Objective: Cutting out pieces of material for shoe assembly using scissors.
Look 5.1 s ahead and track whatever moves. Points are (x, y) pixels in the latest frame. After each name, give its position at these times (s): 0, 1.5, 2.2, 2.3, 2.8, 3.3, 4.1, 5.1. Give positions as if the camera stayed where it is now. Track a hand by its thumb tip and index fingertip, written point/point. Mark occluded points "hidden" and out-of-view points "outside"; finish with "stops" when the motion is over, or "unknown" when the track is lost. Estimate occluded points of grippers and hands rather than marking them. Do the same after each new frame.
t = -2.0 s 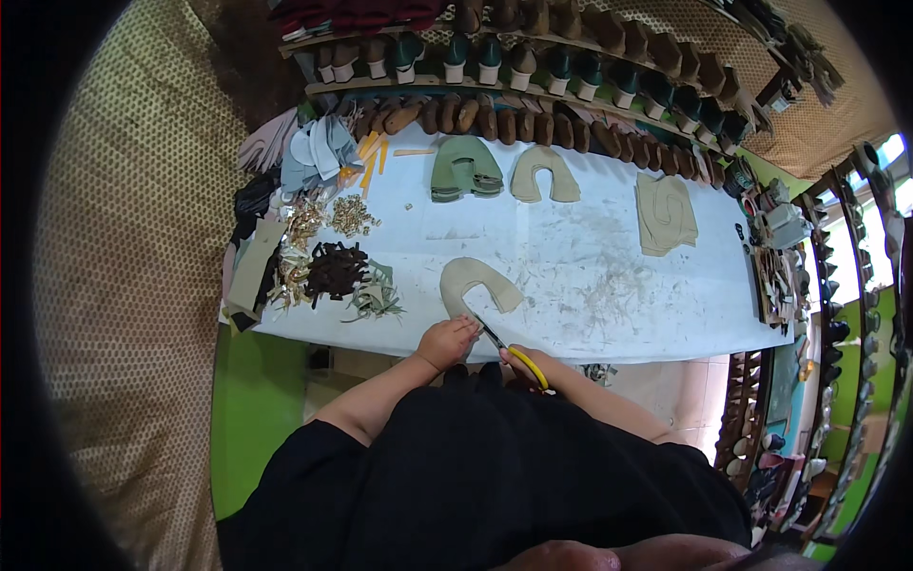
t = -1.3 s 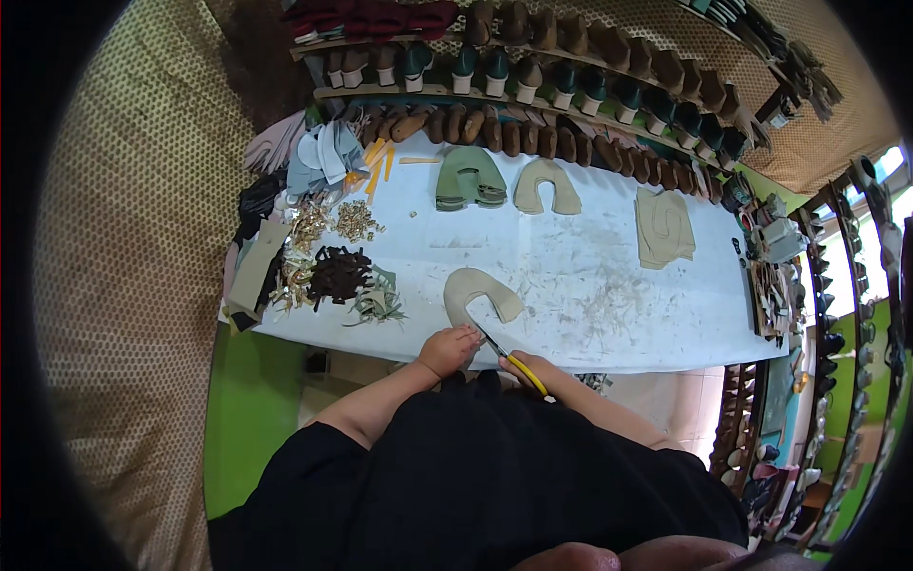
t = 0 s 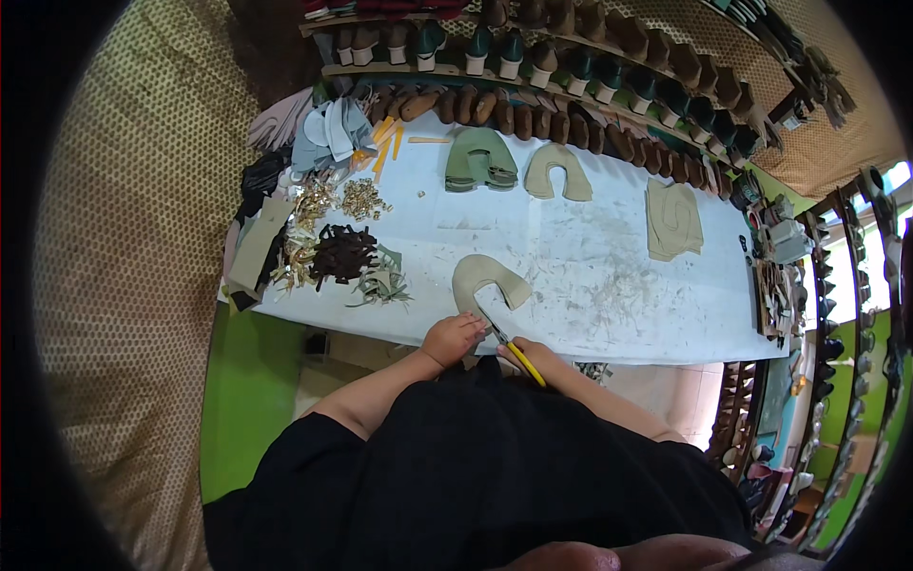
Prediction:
U-shaped beige and green shoe upper piece: (484, 273) (484, 279) (481, 282) (481, 282) (481, 282) (482, 284) (476, 290) (471, 295)
left hand: (481, 334)/(484, 324) (483, 335)/(488, 325) (485, 334)/(490, 325) (486, 334)/(490, 325) (490, 335)/(493, 326) (468, 330)/(480, 305) (464, 326)/(476, 314) (469, 330)/(481, 316)
right hand: (498, 350)/(513, 355) (492, 345)/(505, 352) (492, 346)/(504, 351) (491, 346)/(503, 352) (491, 342)/(502, 351) (509, 326)/(507, 354) (508, 337)/(513, 360) (499, 344)/(508, 353)

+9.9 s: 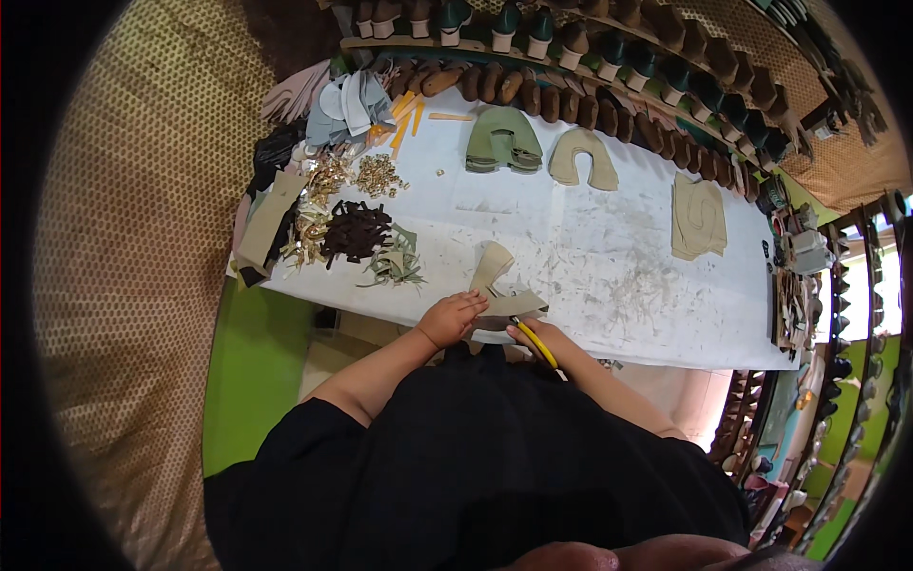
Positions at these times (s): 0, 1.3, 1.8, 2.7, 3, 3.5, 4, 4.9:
U-shaped beige and green shoe upper piece: (494, 295) (493, 298) (498, 303) (498, 301) (499, 300) (504, 309) stops
left hand: (473, 319)/(487, 305) (493, 316)/(497, 303) (485, 330)/(491, 300) (479, 317)/(492, 300) (483, 315)/(494, 300) (477, 325)/(495, 309) stops

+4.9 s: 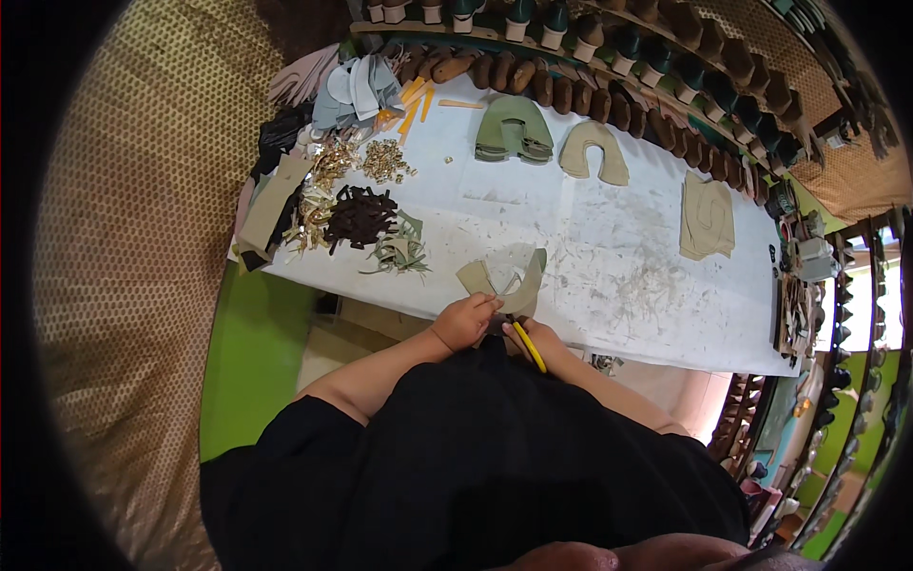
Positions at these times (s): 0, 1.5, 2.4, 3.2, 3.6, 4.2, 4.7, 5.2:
left hand: (483, 319)/(502, 302) (486, 319)/(484, 278) (475, 304)/(486, 284) (476, 305)/(490, 288) (476, 306)/(491, 290) stops
right hand: (504, 326)/(518, 331) (502, 332)/(498, 315) (504, 326)/(497, 308) (502, 327)/(495, 309) (501, 322)/(497, 306) (494, 323)/(491, 304) (491, 320)/(487, 299) (506, 324)/(506, 310)

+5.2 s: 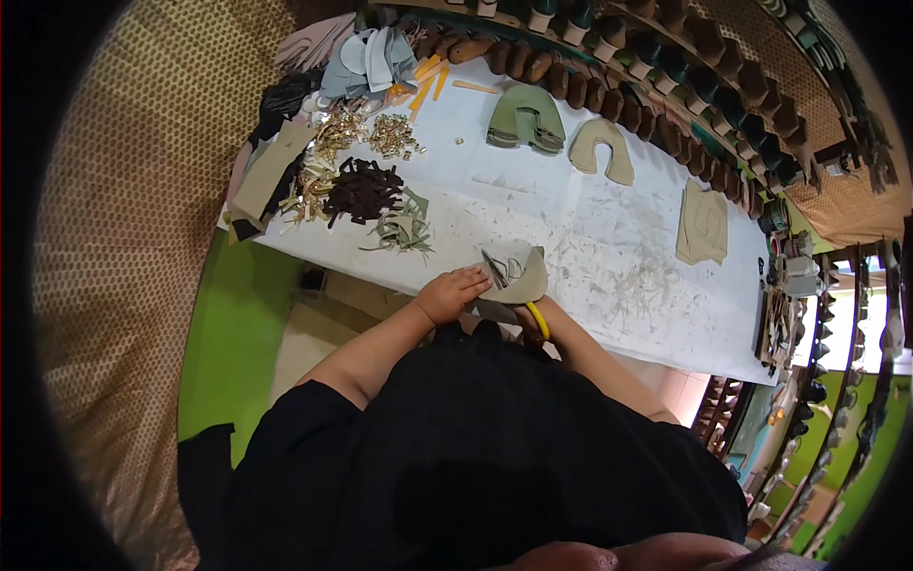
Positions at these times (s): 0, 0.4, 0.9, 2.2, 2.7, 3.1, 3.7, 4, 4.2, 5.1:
yellow and red handled scissors: (529, 313) (574, 300) (632, 287) stops
U-shaped beige and green shoe upper piece: (519, 291) (510, 280) (486, 212) (534, 201) (534, 201) (534, 201) (531, 201) (515, 201) (532, 187) (719, 272)
left hand: (470, 296)/(490, 282) (467, 291)/(479, 279) (482, 190)/(485, 183) (495, 274)/(509, 258) (484, 250)/(486, 238) (384, 215)/(378, 206) (338, 271)/(330, 253) (345, 292)/(334, 273) (373, 277)/(360, 257) (625, 266)/(627, 258)
right hand: (503, 310)/(503, 296) (568, 307)/(583, 297) (623, 300)/(636, 288) (628, 301)/(645, 288) (630, 298)/(644, 291) (633, 295)/(644, 287) (535, 209)/(553, 191) (523, 196)/(529, 190) (525, 190)/(531, 189) (715, 248)/(704, 234)

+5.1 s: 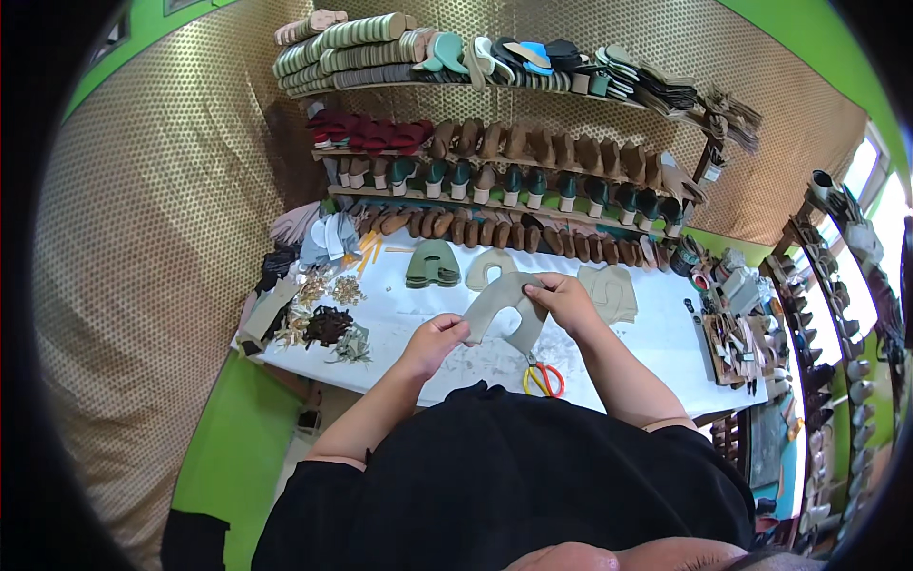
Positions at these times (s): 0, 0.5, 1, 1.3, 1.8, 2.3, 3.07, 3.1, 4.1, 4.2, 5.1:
U-shaped beige and green shoe upper piece: (505, 297) (486, 301) (476, 305) (485, 319) (453, 332) (434, 308) (443, 349) (442, 348) (416, 332) (425, 335) (497, 262)
left hand: (464, 327)/(472, 323) (444, 332)/(447, 328) (427, 331)/(434, 333) (445, 328)/(450, 319) (451, 326)/(446, 326) (412, 296)/(411, 301) (436, 335)/(446, 337) (436, 336)/(446, 338) (413, 338)/(413, 334) (416, 336)/(415, 333) (480, 277)/(477, 275)
right hand: (525, 290)/(520, 286) (514, 293)/(507, 291) (508, 301)/(502, 297) (492, 319)/(489, 311) (477, 339)/(487, 310) (490, 322)/(487, 328) (454, 328)/(438, 308) (452, 330)/(435, 312) (448, 338)/(448, 332) (456, 341)/(455, 333) (510, 277)/(509, 278)

